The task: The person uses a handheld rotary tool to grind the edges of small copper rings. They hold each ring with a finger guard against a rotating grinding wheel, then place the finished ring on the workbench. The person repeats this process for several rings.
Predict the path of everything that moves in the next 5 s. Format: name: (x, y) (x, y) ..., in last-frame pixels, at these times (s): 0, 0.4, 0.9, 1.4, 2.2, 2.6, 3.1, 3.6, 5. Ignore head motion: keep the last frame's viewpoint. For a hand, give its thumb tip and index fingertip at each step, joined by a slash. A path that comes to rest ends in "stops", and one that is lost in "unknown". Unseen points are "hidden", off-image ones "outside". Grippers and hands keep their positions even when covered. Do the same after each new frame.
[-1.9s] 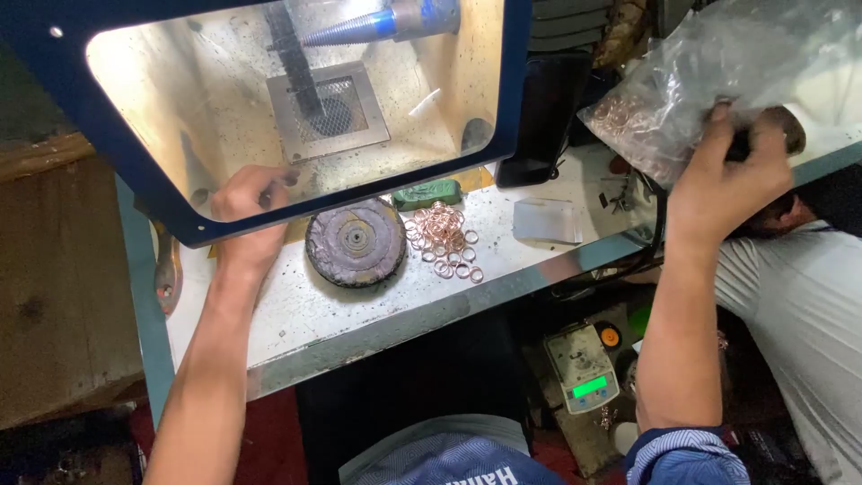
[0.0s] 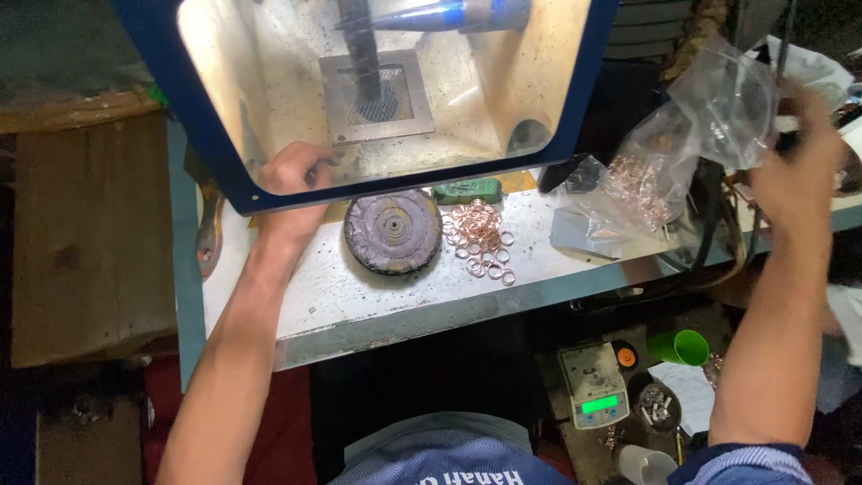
clear plastic bag of copper rings: (669, 155) (647, 163) stops
black rubber finger guard: hidden (617, 265) (445, 278) (445, 279) (416, 300) (401, 284) (396, 283) (417, 302) (417, 322)
left hand: (321, 163)/(339, 156) (346, 169)/(348, 148) (390, 287)/(381, 247) (416, 329)/(415, 299) (436, 341)/(438, 283) (399, 330)/(422, 273) (375, 320)/(421, 261) (397, 333)/(437, 290) (416, 357)/(440, 320)
right hand: (756, 109)/(816, 72) (612, 278)/(660, 242) (455, 290)/(464, 260) (452, 291)/(455, 251) (422, 312)/(433, 287) (489, 278)/(453, 237) (463, 305)/(450, 241) (429, 306)/(421, 279) (436, 317)/(419, 301)

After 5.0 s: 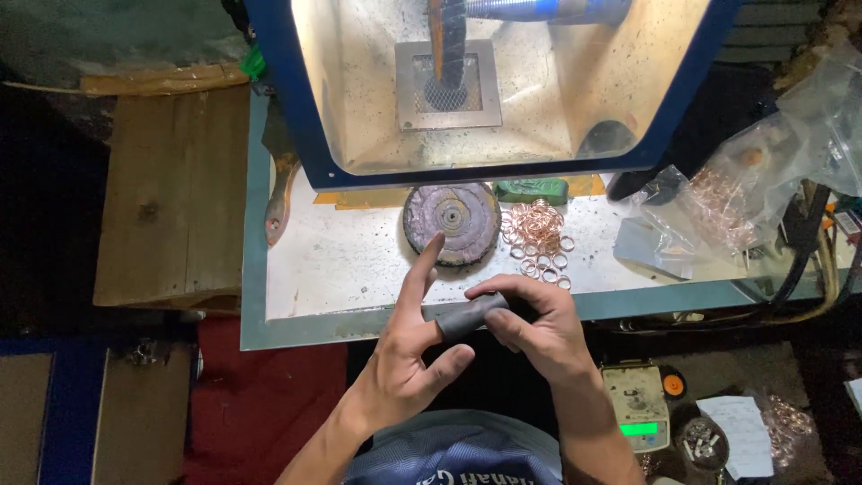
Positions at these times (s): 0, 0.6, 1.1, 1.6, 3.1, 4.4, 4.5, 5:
black rubber finger guard: (470, 317) (458, 319) (430, 274) (418, 303) (397, 268) hidden hidden hidden
black rubber thumb guard: hidden hidden (513, 293) (495, 291) (420, 308) hidden hidden hidden
left hand: (470, 351)/(494, 318) (433, 306)/(477, 308) (480, 330)/(446, 248) (501, 319)/(475, 273) (437, 312)/(435, 262) (425, 305)/(397, 253) (424, 301)/(397, 252) (405, 292)/(392, 258)
right hand: (490, 314)/(472, 295) (482, 324)/(472, 311) (530, 311)/(542, 244) (527, 282)/(519, 276) (498, 351)/(494, 337) (595, 325)/(606, 318) (597, 335)/(607, 328) (601, 414)/(597, 399)

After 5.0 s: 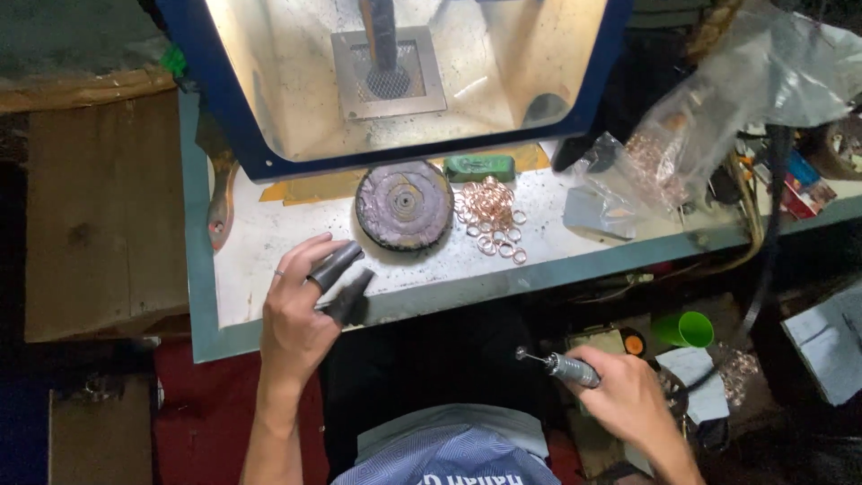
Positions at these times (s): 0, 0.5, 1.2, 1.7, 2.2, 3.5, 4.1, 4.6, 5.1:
handheld rotary tool: (571, 369) (515, 252) (474, 242) (502, 232) (479, 238) (413, 223) (400, 225) (395, 235) (530, 193)
left hand: (363, 281)/(345, 247) (346, 280)/(348, 272) (388, 272)/(368, 252) (405, 253)/(382, 206) (367, 264)/(362, 204) (349, 256)/(366, 225) (395, 246)/(387, 236) (394, 248)/(384, 231) (379, 244)/(376, 228)
right hand: (568, 376)/(563, 363) (511, 260)/(509, 249) (469, 250)/(467, 240) (486, 236)/(491, 235) (458, 246)/(465, 250) (406, 235)/(414, 223) (393, 239)/(403, 224) (393, 252)/(400, 222) (517, 195)/(537, 188)

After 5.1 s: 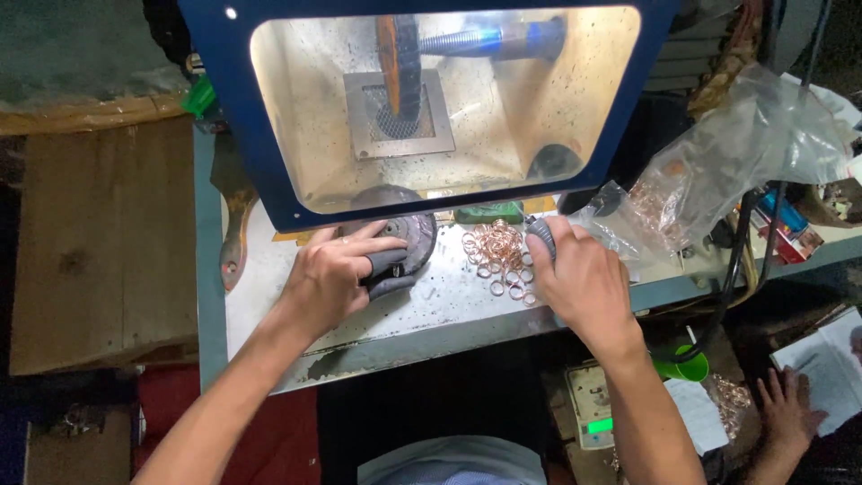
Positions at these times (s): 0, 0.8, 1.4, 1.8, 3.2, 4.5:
handheld rotary tool: (541, 237) (537, 237) (454, 291) (441, 287) stops
right hand: (530, 241)/(547, 232) (528, 239)/(538, 228) (444, 306)/(447, 274) (436, 299)/(435, 277) (440, 293)/(431, 267) (438, 293)/(429, 267)

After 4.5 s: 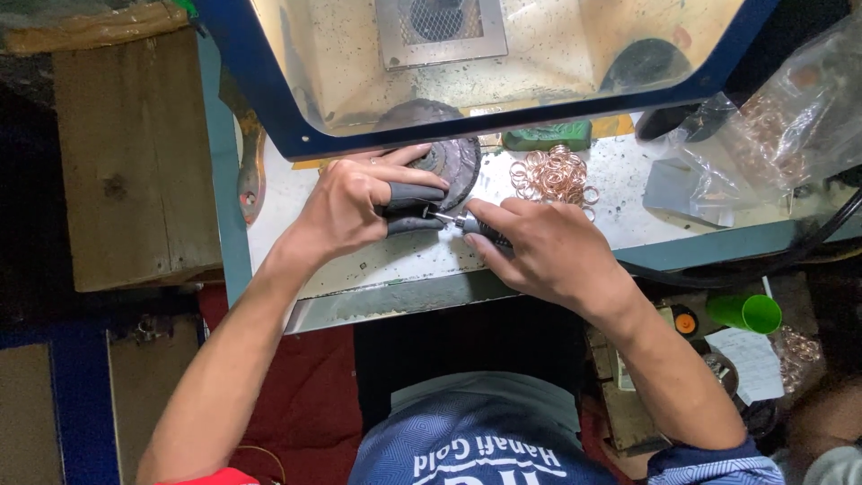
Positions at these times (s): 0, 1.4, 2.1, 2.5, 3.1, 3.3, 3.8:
handheld rotary tool: (481, 229) (480, 228) (477, 226) (521, 234) (528, 240) stops
small copper ring: (426, 212) (426, 212) (424, 212) (424, 210) (424, 214) (424, 215) (407, 211)
left hand: (426, 218)/(428, 204) (430, 218)/(432, 204) (430, 218)/(432, 204) (427, 219)/(429, 201) (428, 220)/(429, 203) (429, 213)/(431, 203) (412, 220)/(411, 201)
right hand: (476, 235)/(467, 204) (476, 238)/(462, 205) (477, 237)/(465, 204) (507, 252)/(511, 212) (511, 253)/(520, 217) stops

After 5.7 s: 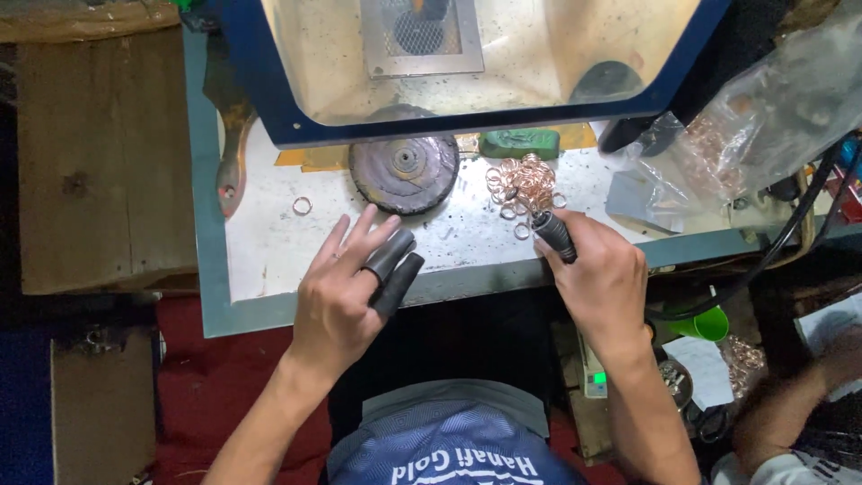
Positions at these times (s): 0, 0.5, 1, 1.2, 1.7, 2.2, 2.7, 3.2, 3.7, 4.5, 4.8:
handheld rotary tool: (554, 236) (506, 224) (457, 198) (463, 195) (463, 205) (450, 273) (483, 262) (493, 238) (488, 221) (462, 194) (460, 193)
left hand: (414, 269)/(399, 239) (363, 191)/(373, 178) (420, 240)/(398, 219) (427, 242)/(410, 216) (353, 262)/(390, 204) (314, 217)/(439, 264) (366, 285)/(430, 202) (436, 326)/(445, 230) (415, 251)/(397, 183) (362, 221)/(381, 169) (368, 218)/(400, 172)
right hand: (539, 242)/(556, 217) (498, 233)/(499, 223) (442, 208)/(452, 195) (445, 205)/(456, 188) (430, 219)/(458, 188) (428, 284)/(424, 243) (445, 291)/(444, 265) (461, 269)/(459, 224) (470, 231)/(483, 194) (443, 205)/(450, 181) (439, 206)/(445, 181)

